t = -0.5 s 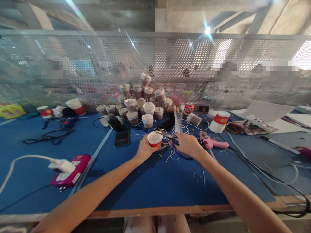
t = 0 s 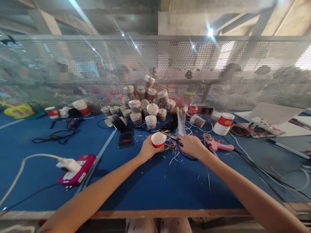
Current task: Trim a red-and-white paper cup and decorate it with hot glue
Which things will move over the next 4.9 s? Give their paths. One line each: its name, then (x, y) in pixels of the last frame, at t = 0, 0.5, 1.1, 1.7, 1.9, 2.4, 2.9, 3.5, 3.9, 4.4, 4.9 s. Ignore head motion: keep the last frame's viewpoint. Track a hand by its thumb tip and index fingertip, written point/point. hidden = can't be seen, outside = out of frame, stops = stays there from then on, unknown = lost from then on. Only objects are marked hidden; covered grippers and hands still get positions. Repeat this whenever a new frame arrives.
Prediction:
left hand: (163, 148)/(158, 136) (162, 149)/(160, 135) (162, 150)/(161, 134) (161, 150)/(162, 135) (161, 151)/(161, 134) (161, 151)/(162, 134) (159, 152)/(158, 131) stops

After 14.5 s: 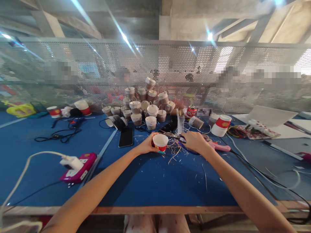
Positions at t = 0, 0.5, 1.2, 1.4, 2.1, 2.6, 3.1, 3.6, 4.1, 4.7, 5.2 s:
red-and-white paper cup: (160, 143) (161, 144) (160, 143) (161, 143) (161, 143) (161, 143) (161, 143) (160, 144) (158, 141) (156, 139) (160, 139)
left hand: (160, 153)/(160, 134) (160, 153)/(162, 136) (160, 153)/(162, 136) (162, 154)/(162, 134) (162, 153)/(162, 138) (161, 153)/(161, 137) (162, 154)/(162, 137) (161, 153)/(162, 137) (161, 147)/(161, 137) (160, 144)/(161, 137) (163, 146)/(159, 133)

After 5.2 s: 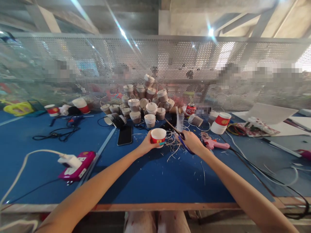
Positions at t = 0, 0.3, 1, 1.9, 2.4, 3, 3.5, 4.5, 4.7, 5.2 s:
left hand: (161, 144)/(158, 131) (162, 149)/(158, 135) (163, 150)/(159, 135) (163, 150)/(159, 135) (163, 150)/(160, 135) (162, 151)/(162, 135) (162, 152)/(162, 135) (160, 153)/(165, 139) (160, 153)/(164, 140) (160, 147)/(163, 136)

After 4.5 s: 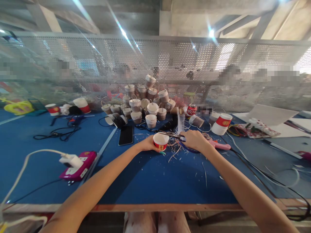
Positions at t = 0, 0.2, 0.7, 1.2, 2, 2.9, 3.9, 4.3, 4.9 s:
red-and-white paper cup: (161, 142) (161, 142) (159, 138) (157, 136) (158, 141) (160, 141) stops
left hand: (162, 153)/(166, 140) (161, 153)/(166, 140) (161, 147)/(164, 136) (160, 142)/(161, 135) (156, 151)/(158, 128) (164, 150)/(161, 135) (163, 150)/(162, 137) (161, 151)/(163, 136) (163, 152)/(163, 134)
right hand: (177, 139)/(181, 136) (176, 139)/(182, 137) (176, 135)/(184, 138) (175, 133)/(178, 144) (175, 136)/(179, 144) (176, 140)/(182, 136) stops

